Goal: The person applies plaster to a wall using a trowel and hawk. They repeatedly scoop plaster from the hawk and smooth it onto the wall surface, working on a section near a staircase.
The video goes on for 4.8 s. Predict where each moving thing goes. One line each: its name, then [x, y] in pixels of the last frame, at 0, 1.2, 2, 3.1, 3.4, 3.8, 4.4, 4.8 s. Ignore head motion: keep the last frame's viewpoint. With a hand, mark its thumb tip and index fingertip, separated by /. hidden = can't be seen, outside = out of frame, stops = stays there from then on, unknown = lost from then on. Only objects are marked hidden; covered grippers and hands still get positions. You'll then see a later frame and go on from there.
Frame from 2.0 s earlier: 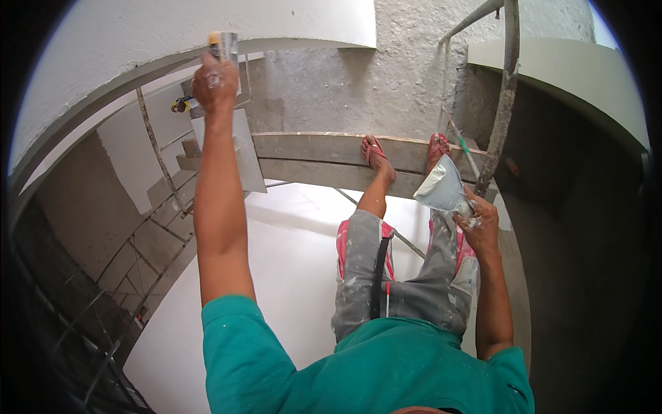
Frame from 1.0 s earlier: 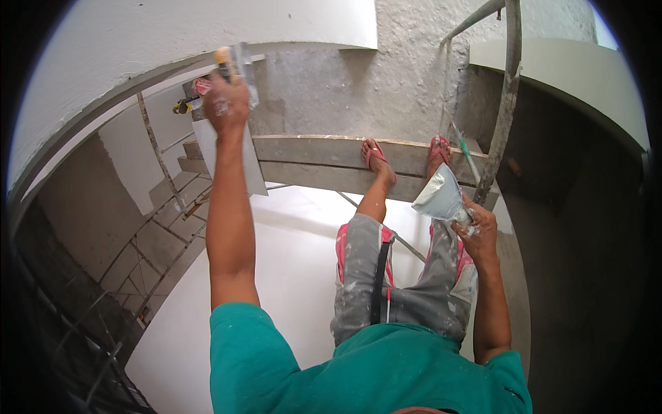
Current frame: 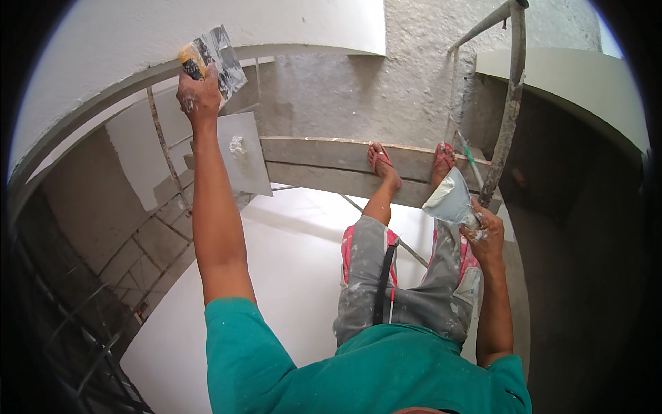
wide plastering blade with yellow and black grip: [213, 62] [220, 81] [203, 57] [266, 87] [247, 44] [203, 57] [231, 82] [228, 54]
left hand: [212, 64]/[198, 67] [215, 98]/[212, 84] [203, 69]/[193, 62] [269, 99]/[257, 98] [253, 62]/[239, 61] [203, 64]/[189, 70] [227, 92]/[222, 81] [220, 68]/[216, 54]

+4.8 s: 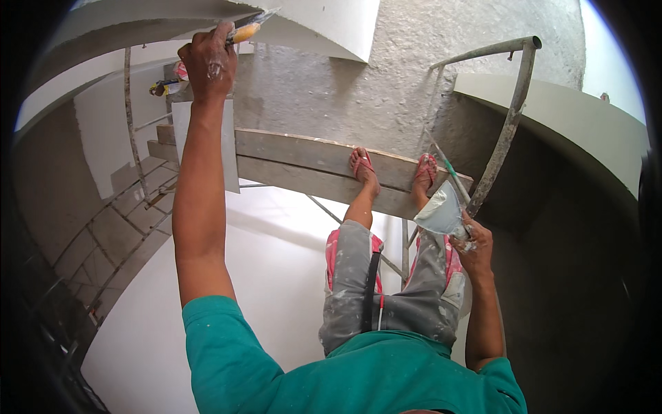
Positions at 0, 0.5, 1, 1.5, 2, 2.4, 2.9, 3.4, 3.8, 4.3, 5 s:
wide plastering blade with yellow and black grip: [242, 29] [213, 60] [291, 28] [203, 63] [219, 168] [216, 223] [204, 252] [182, 255] [278, 265] [279, 247] [261, 286]
triangular metal putty knife: [443, 214] [439, 215] [441, 216] [451, 212] [433, 205] [364, 196] [267, 192] [312, 213] [309, 266] [471, 255] [492, 268]
left hand: [229, 43]/[230, 25] [218, 65]/[209, 53] [287, 46]/[276, 34] [208, 76]/[198, 66] [209, 177]/[203, 160] [217, 240]/[213, 219] [216, 271]/[208, 254] [170, 264]/[175, 235] [251, 257]/[266, 237] [282, 254]/[280, 254] [263, 294]/[259, 287]
right hand: [453, 237]/[461, 209] [452, 239]/[458, 211] [451, 239]/[459, 212] [457, 240]/[467, 211] [447, 239]/[455, 201] [391, 245]/[389, 191] [306, 243]/[286, 178] [345, 260]/[333, 198] [328, 301]/[304, 243] [468, 300]/[491, 255] [480, 309]/[504, 283]

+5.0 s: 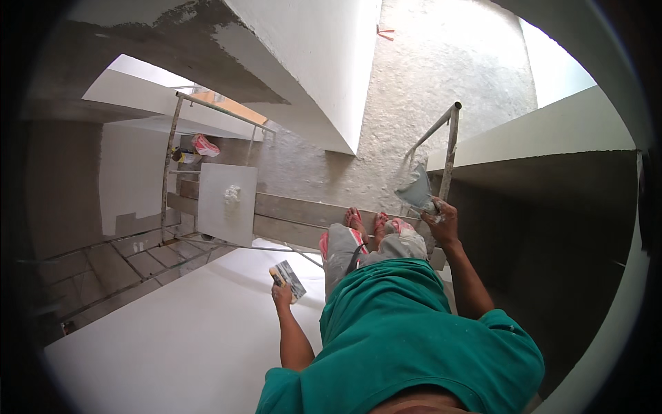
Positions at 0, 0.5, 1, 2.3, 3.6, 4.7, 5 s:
wide plastering blade with yellow and black grip: [288, 279] [262, 255] [248, 215] [239, 224] [238, 213] [230, 227] [244, 215]
triangular metal putty knife: [418, 191] [419, 201] [345, 227] [302, 194] [284, 178] stops
left hand: [289, 284]/[284, 282] [262, 258]/[263, 259] [244, 221]/[249, 219] [238, 231]/[237, 225] [234, 221]/[234, 216] [243, 226]/[242, 224] [243, 222]/[243, 219]
right hand: [423, 214]/[429, 201] [420, 223]/[428, 215] [345, 246]/[355, 233] [304, 205]/[305, 199] [287, 184]/[288, 178] stops

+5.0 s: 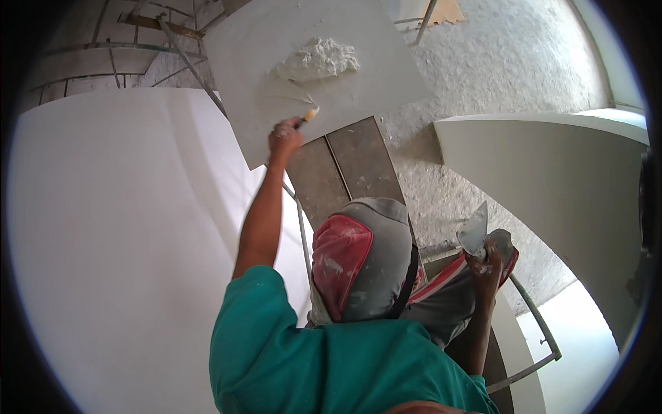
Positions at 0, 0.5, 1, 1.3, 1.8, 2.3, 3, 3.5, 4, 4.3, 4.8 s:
wide plastering blade with yellow and black grip: [306, 117] [299, 104] [305, 126] [319, 132] [309, 116] [358, 91] [294, 120] [324, 121] [420, 128] [438, 117] [404, 70]
triangular metal putty knife: [474, 232] [471, 235] [478, 235] [479, 233] [483, 225] [433, 129] [472, 155] [482, 192] [467, 131] [487, 142] [548, 166]
left hand: [292, 128]/[295, 119] [283, 112]/[290, 102] [295, 140]/[298, 126] [307, 143]/[310, 136] [298, 129]/[301, 118] [367, 137]/[348, 100] [284, 133]/[296, 114] [310, 126]/[319, 118] [417, 159]/[429, 123] [404, 124]/[450, 113] [384, 75]/[382, 53]
right hand: [475, 253]/[480, 246] [467, 257]/[475, 250] [476, 257]/[485, 247] [476, 256]/[487, 245] [479, 249]/[493, 237] [443, 170]/[455, 150] [473, 184]/[484, 172] [478, 218]/[486, 210] [471, 175]/[483, 156] [487, 186]/[501, 170] [526, 209]/[540, 199]

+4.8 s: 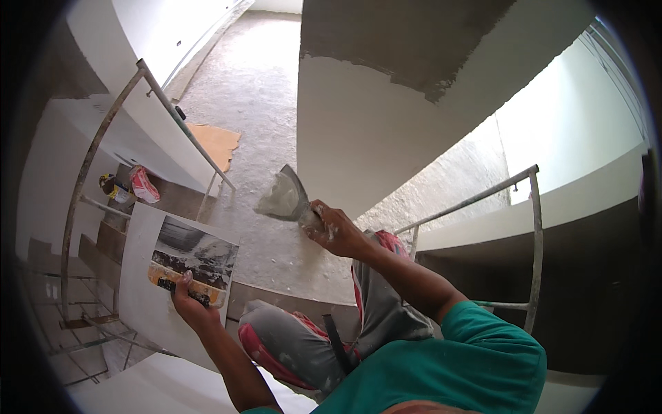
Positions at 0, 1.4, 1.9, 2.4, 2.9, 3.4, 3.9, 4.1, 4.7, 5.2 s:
wide plastering blade with yellow and black grip: [193, 261] [441, 97] [375, 119] [335, 155] [344, 139] [345, 114] [356, 42] outside hidden hidden
triangular metal putty knife: [287, 199] [513, 315] [571, 352] [550, 393] [541, 400] [537, 400] [538, 401] [538, 402] [535, 395] [540, 390]
left hand: [187, 274]/[183, 262] [476, 154]/[374, 103] [393, 151]/[319, 125] [340, 171]/[318, 156] [348, 146]/[328, 137] [351, 114]/[328, 117] [367, 20]/[321, 49] outside unknown
right hand: [306, 230]/[311, 211] [508, 342]/[522, 326] [570, 376]/[580, 365] outside/[554, 406] outside/[544, 412] outside/[540, 413] outside/[541, 413] outside/[539, 413] outside/[534, 408] [535, 413]/[540, 403]

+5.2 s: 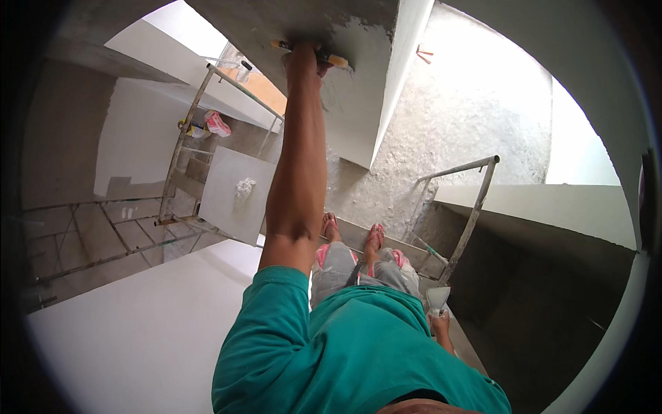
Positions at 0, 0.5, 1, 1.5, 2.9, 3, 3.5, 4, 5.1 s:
wide plastering blade with yellow and black grip: [312, 54] [304, 113] [336, 124] [331, 111] [334, 133] [337, 131] [335, 110] [318, 45] [344, 124]
triangular metal putty knife: [438, 298] [443, 296] [445, 314] [439, 307] [445, 317] [441, 322] [437, 314] [439, 285] [433, 315]
left hand: [315, 43]/[313, 46] [303, 117]/[298, 109] [336, 123]/[334, 125] [330, 109]/[328, 107] [333, 133]/[333, 135] [336, 130]/[336, 132] [334, 110]/[334, 110] [317, 32]/[316, 36] [343, 123]/[343, 125]
right hand: [429, 315]/[436, 312] [433, 312]/[441, 310] [435, 331]/[443, 328] [429, 324]/[437, 320] [435, 332]/[442, 330] [431, 339]/[438, 336] [427, 331]/[434, 328] [432, 303]/[438, 301] [424, 332]/[431, 330]

